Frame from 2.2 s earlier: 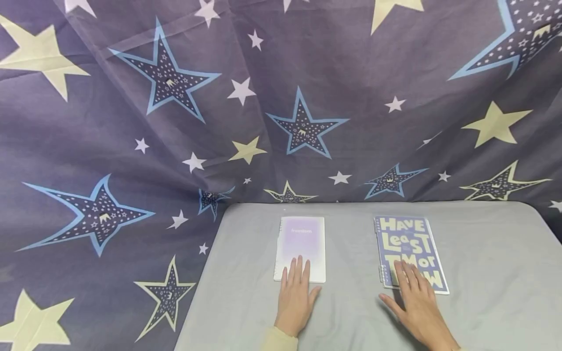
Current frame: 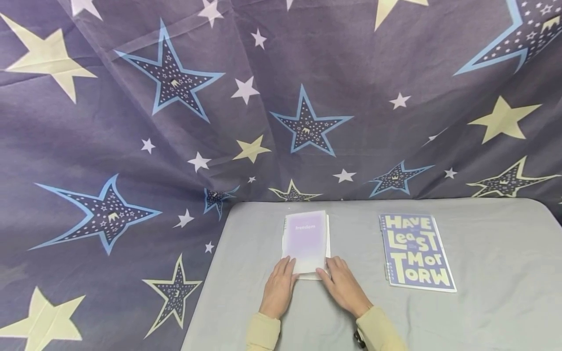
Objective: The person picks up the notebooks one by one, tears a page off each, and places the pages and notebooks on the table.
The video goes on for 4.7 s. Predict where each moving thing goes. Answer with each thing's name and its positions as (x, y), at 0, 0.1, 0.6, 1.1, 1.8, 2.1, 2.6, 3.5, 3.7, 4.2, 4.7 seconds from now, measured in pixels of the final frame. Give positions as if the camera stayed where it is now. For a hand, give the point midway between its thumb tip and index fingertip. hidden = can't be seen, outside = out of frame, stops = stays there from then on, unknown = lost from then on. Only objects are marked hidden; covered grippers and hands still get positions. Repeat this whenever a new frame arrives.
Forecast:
lilac and white spiral notebook: (305, 244) (305, 244) (303, 242) (297, 242) (287, 243) (282, 243) stops
left hand: (289, 265) (289, 265) (287, 266) (285, 265) (270, 256) (257, 254) (238, 257) (236, 266) (241, 260) (277, 262) (280, 264)
right hand: (313, 262) (313, 261) (306, 257) (294, 253) (275, 257) (270, 267) (270, 277) (273, 279) (278, 268) (304, 235) (309, 228)

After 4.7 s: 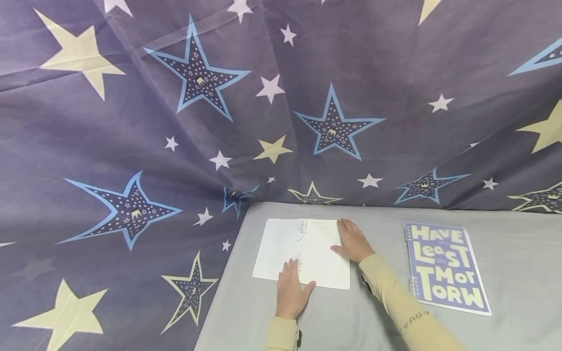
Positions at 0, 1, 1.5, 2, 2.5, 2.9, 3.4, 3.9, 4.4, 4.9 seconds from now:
left hand: (297, 269) (298, 270) (297, 270) (297, 270) (297, 270) (293, 250) (296, 237) (297, 235) (293, 238) (291, 236)
right hand: (328, 232) (329, 232) (334, 224) (328, 229) (311, 246) (310, 251) (309, 254) (307, 257) (307, 262) (306, 265)

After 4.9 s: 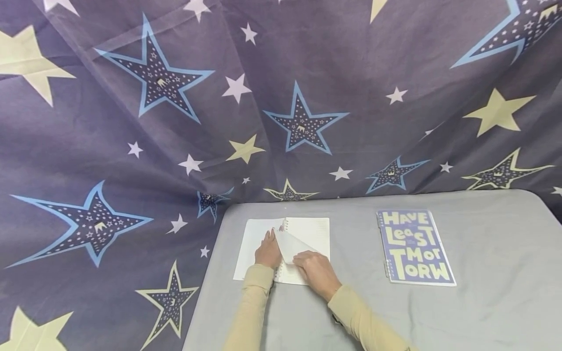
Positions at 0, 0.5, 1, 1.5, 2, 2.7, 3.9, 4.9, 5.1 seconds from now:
white notebook page: (294, 249) (292, 255) (289, 267) (288, 284) (288, 297) (285, 317) hidden (269, 310) (269, 303)
left hand: (270, 235) (271, 234) (270, 235) (273, 238) (274, 241) (274, 242) (266, 244) (253, 290) (255, 302)
right hand: (287, 261) (283, 270) (277, 288) (280, 310) (283, 329) outside unknown

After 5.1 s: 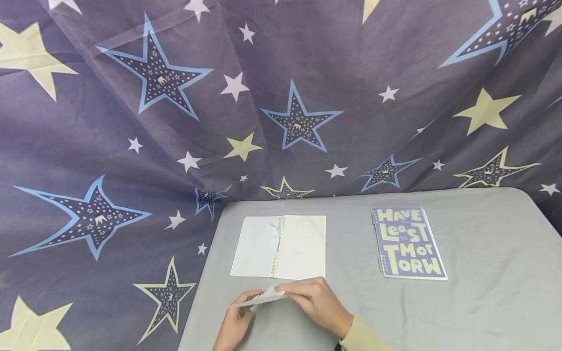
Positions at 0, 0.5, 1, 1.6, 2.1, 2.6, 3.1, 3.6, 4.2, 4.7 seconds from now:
white notebook page: (265, 297) (288, 292) (313, 300) (338, 304) (353, 310) (360, 312) (362, 314) (362, 314) (361, 314) (362, 306)
left hand: (252, 297) (266, 300) (286, 313) (310, 320) (323, 323) (330, 326) (331, 328) (331, 327) (325, 327) (303, 312)
right hand: (273, 290) (290, 267) (321, 262) (347, 265) (361, 273) (368, 277) (370, 279) (370, 280) (371, 275) (360, 269)

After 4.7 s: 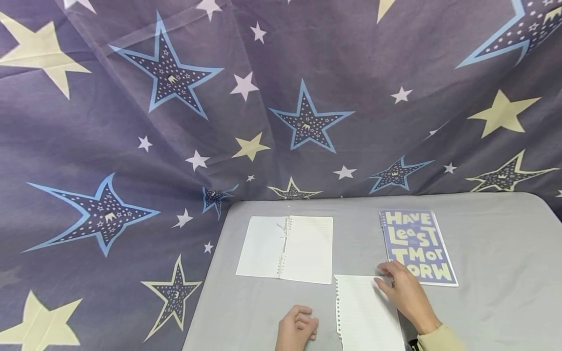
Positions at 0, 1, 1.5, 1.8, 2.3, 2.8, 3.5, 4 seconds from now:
left hand: (309, 314) (256, 269) (246, 260) (240, 257) (236, 256) (234, 256) stops
right hand: (368, 273) (312, 264) (293, 267) (285, 268) (274, 266) (270, 269) stops

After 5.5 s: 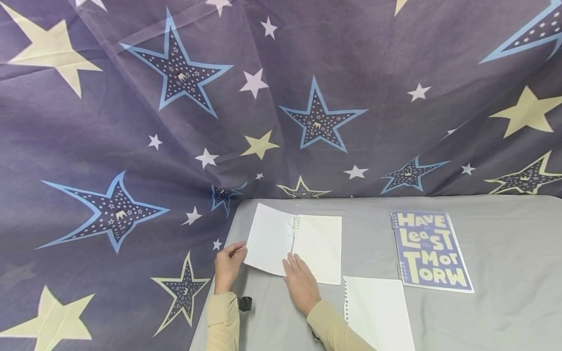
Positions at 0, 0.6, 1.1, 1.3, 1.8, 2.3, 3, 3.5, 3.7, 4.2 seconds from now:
lilac and white spiral notebook: (292, 245) (292, 245) (292, 245) (293, 244) (294, 243) (297, 242) (308, 242) (315, 244) stops
left hand: (239, 244) (243, 242) (249, 242) (250, 242) (254, 243) (258, 248) (271, 251) (279, 253) (282, 254) (288, 257)
right hand: (277, 267) (279, 266) (278, 264) (274, 261) (261, 254) (261, 249) (273, 245) (284, 247) (288, 247) (297, 249)

